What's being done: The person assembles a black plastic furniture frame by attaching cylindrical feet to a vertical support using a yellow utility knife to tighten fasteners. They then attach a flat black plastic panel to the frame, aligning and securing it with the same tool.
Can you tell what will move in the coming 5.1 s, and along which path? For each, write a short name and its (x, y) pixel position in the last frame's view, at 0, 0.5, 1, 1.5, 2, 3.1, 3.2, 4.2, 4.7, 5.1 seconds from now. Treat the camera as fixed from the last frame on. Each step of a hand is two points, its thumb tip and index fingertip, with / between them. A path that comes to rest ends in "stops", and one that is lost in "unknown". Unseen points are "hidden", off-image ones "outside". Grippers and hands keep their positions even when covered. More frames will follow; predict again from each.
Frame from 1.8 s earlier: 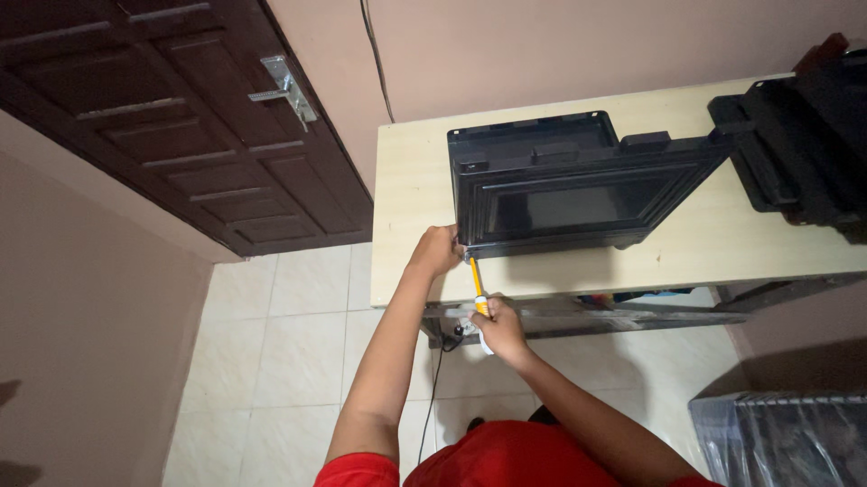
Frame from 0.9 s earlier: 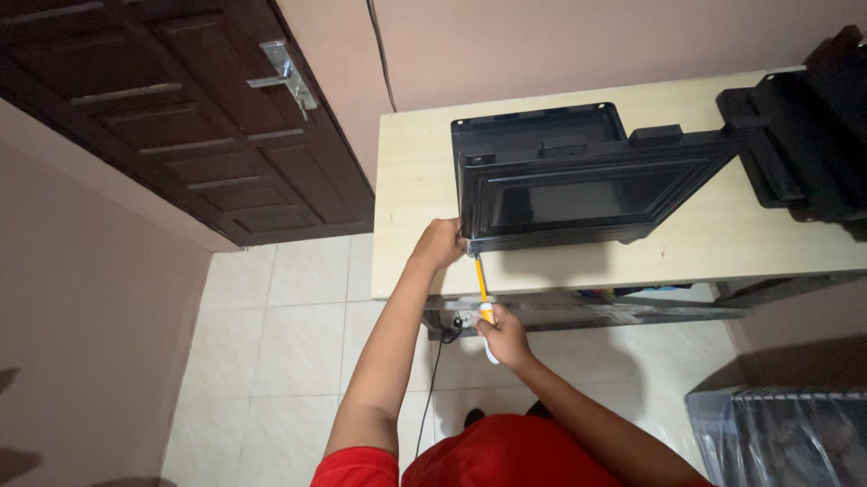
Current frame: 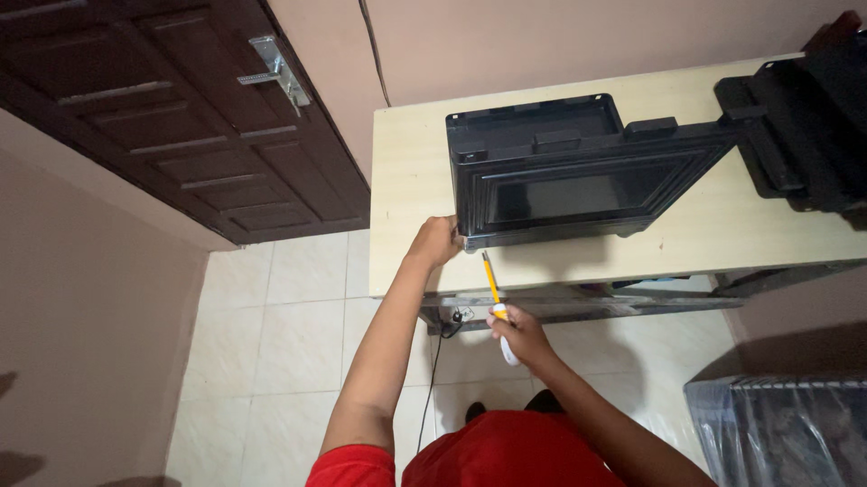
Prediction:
yellow and white screwdriver: (499, 307) (489, 298) (488, 293) (500, 302) (558, 335) (604, 295) (606, 293) (618, 280) stops
L-shaped black plastic panel assembly: (562, 173) (562, 173) (564, 171) (560, 174) (560, 173) (526, 174) (526, 174) (534, 168) (541, 169) (548, 165)
left hand: (459, 239)/(459, 229) (461, 240)/(458, 230) (460, 238)/(460, 228) (462, 246)/(460, 234) (464, 245)/(458, 226) (612, 287)/(616, 283) (608, 284)/(615, 284) (622, 265)/(632, 269) (623, 266)/(631, 268) (624, 263)/(625, 268)
right hand: (491, 322)/(489, 313) (484, 312)/(484, 314) (481, 303)/(479, 302) (495, 314)/(491, 315) (547, 341)/(545, 340) (608, 300)/(594, 303) (616, 307)/(603, 306) (632, 216)/(632, 207) stops

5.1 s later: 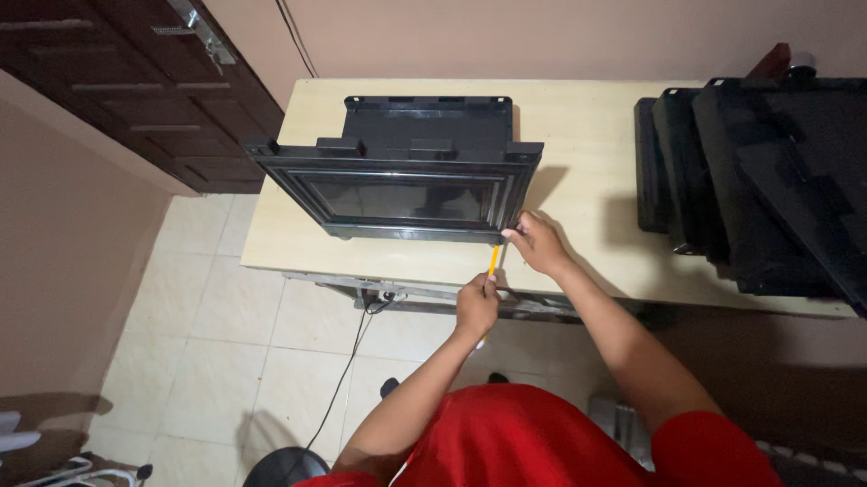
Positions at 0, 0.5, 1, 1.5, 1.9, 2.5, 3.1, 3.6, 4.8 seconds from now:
yellow and white screwdriver: (488, 289) (480, 297) (518, 302) (619, 254) (630, 241) stops
left hand: (492, 277)/(496, 282) (484, 288)/(488, 294) (517, 291)/(522, 289) (483, 274)/(470, 260) (466, 279)/(448, 268) (445, 251)/(406, 246) (429, 167)/(359, 193) (416, 133)/(350, 184) (341, 108)/(341, 86)
right hand: (507, 234)/(510, 223) (507, 235)/(510, 225) (516, 325)/(514, 312) (618, 274)/(625, 259) (627, 257)/(636, 242) (628, 255)/(640, 242) (621, 261)/(651, 240) (555, 207)/(568, 197) (448, 254)/(463, 262)

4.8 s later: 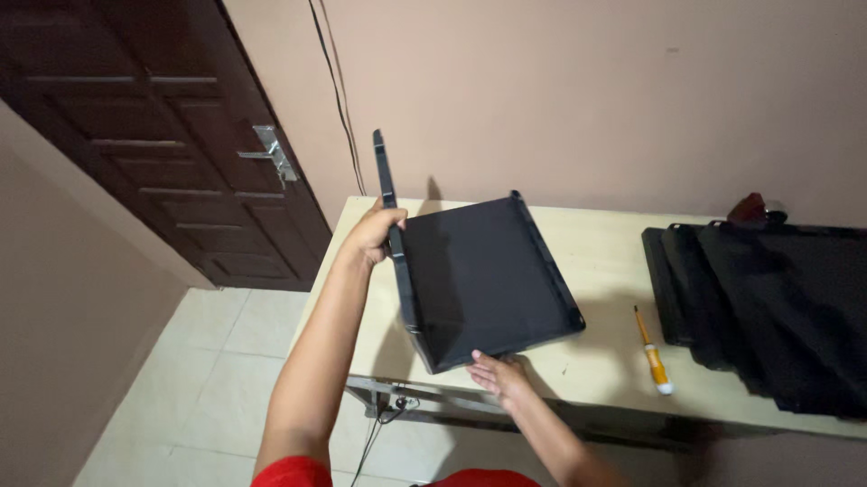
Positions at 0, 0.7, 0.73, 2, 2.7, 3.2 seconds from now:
left hand: (405, 216)/(405, 199) (402, 207)/(403, 197) (401, 207)/(403, 197) (427, 362)/(418, 371) (463, 348)/(419, 359) (415, 330)/(384, 326)
right hand: (475, 353)/(486, 362) (441, 354)/(446, 356) (440, 353)/(446, 355) (528, 279)/(550, 269) (530, 284)/(536, 286) (528, 322)/(534, 324)

